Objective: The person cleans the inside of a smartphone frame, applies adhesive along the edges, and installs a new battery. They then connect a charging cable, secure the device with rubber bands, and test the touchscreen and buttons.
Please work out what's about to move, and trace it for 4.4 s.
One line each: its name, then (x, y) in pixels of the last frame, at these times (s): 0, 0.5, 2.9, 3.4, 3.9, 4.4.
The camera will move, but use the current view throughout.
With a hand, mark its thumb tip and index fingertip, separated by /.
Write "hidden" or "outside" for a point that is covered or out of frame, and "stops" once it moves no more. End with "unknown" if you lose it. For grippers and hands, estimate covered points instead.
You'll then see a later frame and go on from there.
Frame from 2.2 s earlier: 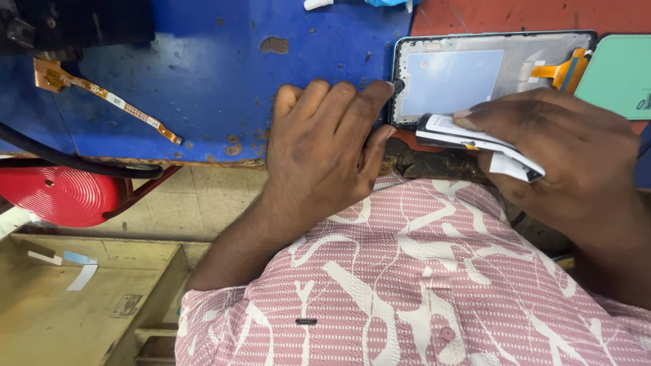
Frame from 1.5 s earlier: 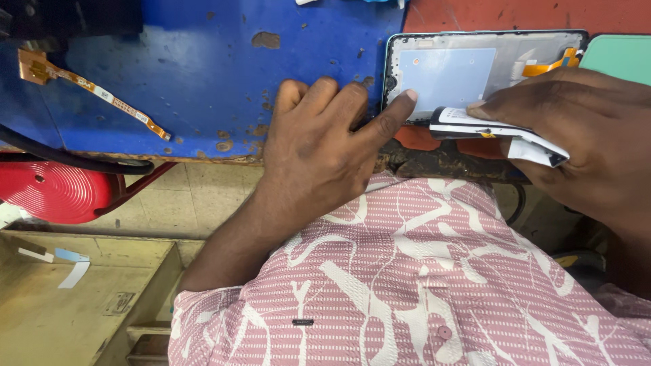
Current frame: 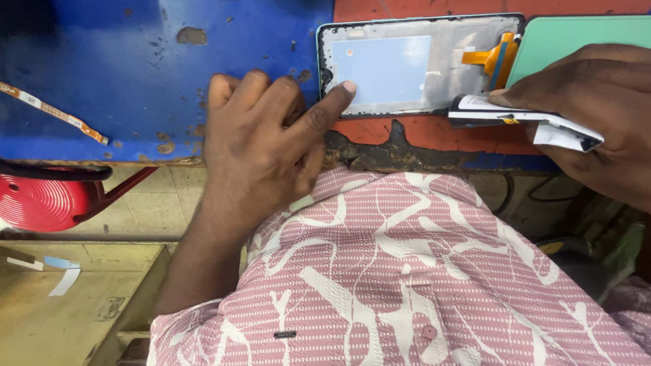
black and white adhesive tube: (521, 117) (541, 119) outside (645, 92) (605, 74) (573, 71)
HIKO phone display with green back: (575, 39) (575, 39) (575, 39) (627, 37) (404, 48) (390, 65)
left hand: (308, 124)/(346, 91) (305, 121)/(342, 92) outside (555, 80)/outside (442, 123)/outside (421, 115)/(440, 1)
right hand: (529, 133)/(498, 97) (546, 135)/(524, 98) outside (650, 131)/(631, 131) (598, 85)/(642, 73) (568, 75)/(643, 54)

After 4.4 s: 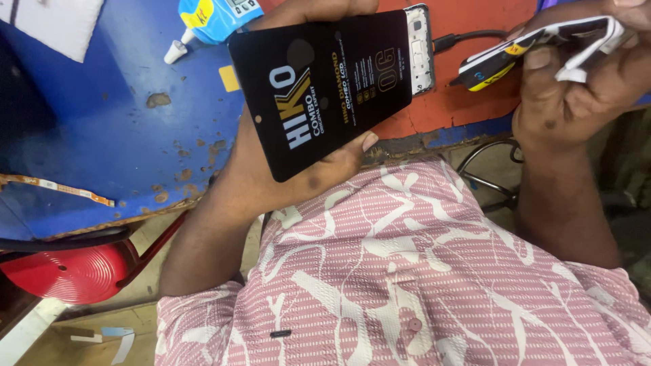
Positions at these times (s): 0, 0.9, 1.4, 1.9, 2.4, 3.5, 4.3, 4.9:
black and white adhesive tube: (527, 45) (508, 48) (515, 41) (516, 38) (518, 30) (515, 30) (521, 25) (523, 18)
HIKO phone display with green back: (325, 89) (314, 91) (313, 94) stops
left hand: (367, 127)/(331, 35) (364, 125)/(325, 24) (364, 126)/(321, 27) (363, 128)/(323, 22) (363, 131)/(321, 24) (363, 134)/(324, 24) stops
right hand: (522, 49)/(594, 11) (513, 50)/(575, 11) (515, 51)/(557, 14) (526, 47)/(579, 4) (523, 43)/(575, 3) (525, 40)/outside (530, 35)/(559, 7) (530, 26)/(550, 6)

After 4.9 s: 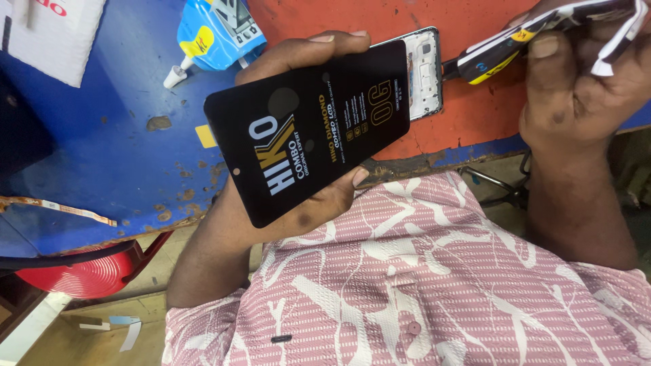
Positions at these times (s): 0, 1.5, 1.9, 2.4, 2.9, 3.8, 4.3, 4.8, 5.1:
black and white adhesive tube: (531, 30) (533, 16) (534, 12) (532, 15) (530, 9) (514, 11) (514, 9) (507, 7) (503, 8)
right hand: (538, 40)/(560, 18) (543, 29)/(557, 11) (546, 35)/(568, 4) (546, 33)/(567, 2) (548, 35)/(559, 26) (546, 25)/(553, 16) (548, 30)/(553, 11) (546, 15)/outside (549, 14)/(552, 3)

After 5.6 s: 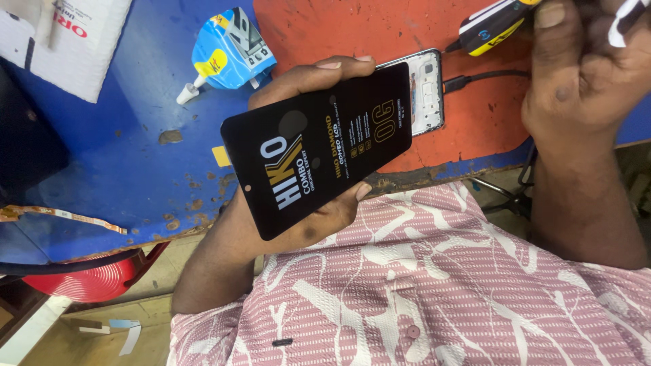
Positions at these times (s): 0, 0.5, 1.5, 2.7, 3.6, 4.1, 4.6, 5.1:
HIKO phone display with green back: (320, 145) (328, 148) (327, 144) (317, 143) (316, 146) (317, 144) (320, 147) (376, 151)
left hand: (372, 179)/(326, 86) (370, 185)/(332, 96) (370, 181)/(330, 92) (366, 175)/(322, 81) (364, 181)/(322, 91) (365, 179)/(323, 90) (366, 181)/(328, 92) (405, 189)/(373, 104)

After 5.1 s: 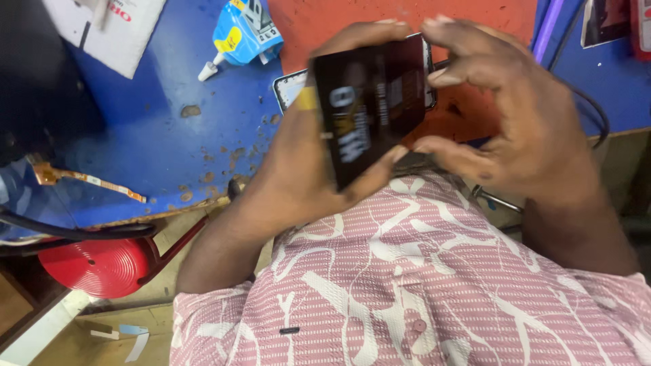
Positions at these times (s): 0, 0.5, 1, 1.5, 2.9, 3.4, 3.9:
HIKO phone display with green back: (372, 107) (541, 47) (566, 37) (527, 56) (545, 62) (410, 87) (379, 89)
left hand: (400, 152)/(370, 53) (359, 63)/(352, 62) (327, 52)/(331, 94) (452, 141)/(500, 64) (411, 66)/outside (392, 163)/(358, 43) (363, 146)/(310, 53)
right hand: (433, 129)/(463, 69) (460, 115)/(470, 41) (464, 112)/(497, 12) (450, 133)/outside (455, 119)/(493, 2) (417, 124)/outside (425, 122)/outside

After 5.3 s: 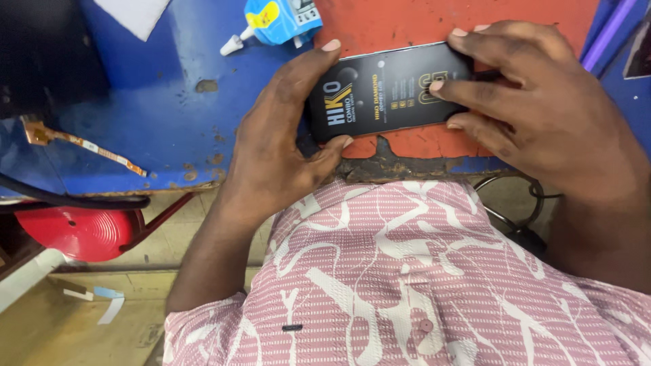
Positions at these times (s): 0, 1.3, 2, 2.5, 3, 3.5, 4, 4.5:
HIKO phone display with green back: (392, 91) (407, 96) (403, 93) (398, 93) (403, 105) (410, 94) (465, 55) (431, 79)
smartphone frame: (392, 94) (392, 94) (392, 94) (393, 93) (398, 103) (405, 94) (461, 59) (432, 82)
left hand: (348, 145)/(325, 59) (363, 166)/(348, 114) (358, 157)/(350, 107) (357, 151)/(352, 106) (355, 154)/(352, 114) (312, 130)/(313, 98) (278, 71)/(284, 41) (285, 77)/(272, 57)
right hand: (454, 130)/(442, 87) (469, 117)/(455, 94) (448, 121)/(459, 85) (429, 107)/(445, 31) (426, 120)/(418, 60) (436, 108)/(435, 79) (480, 90)/(488, 65) (454, 88)/(486, 8)

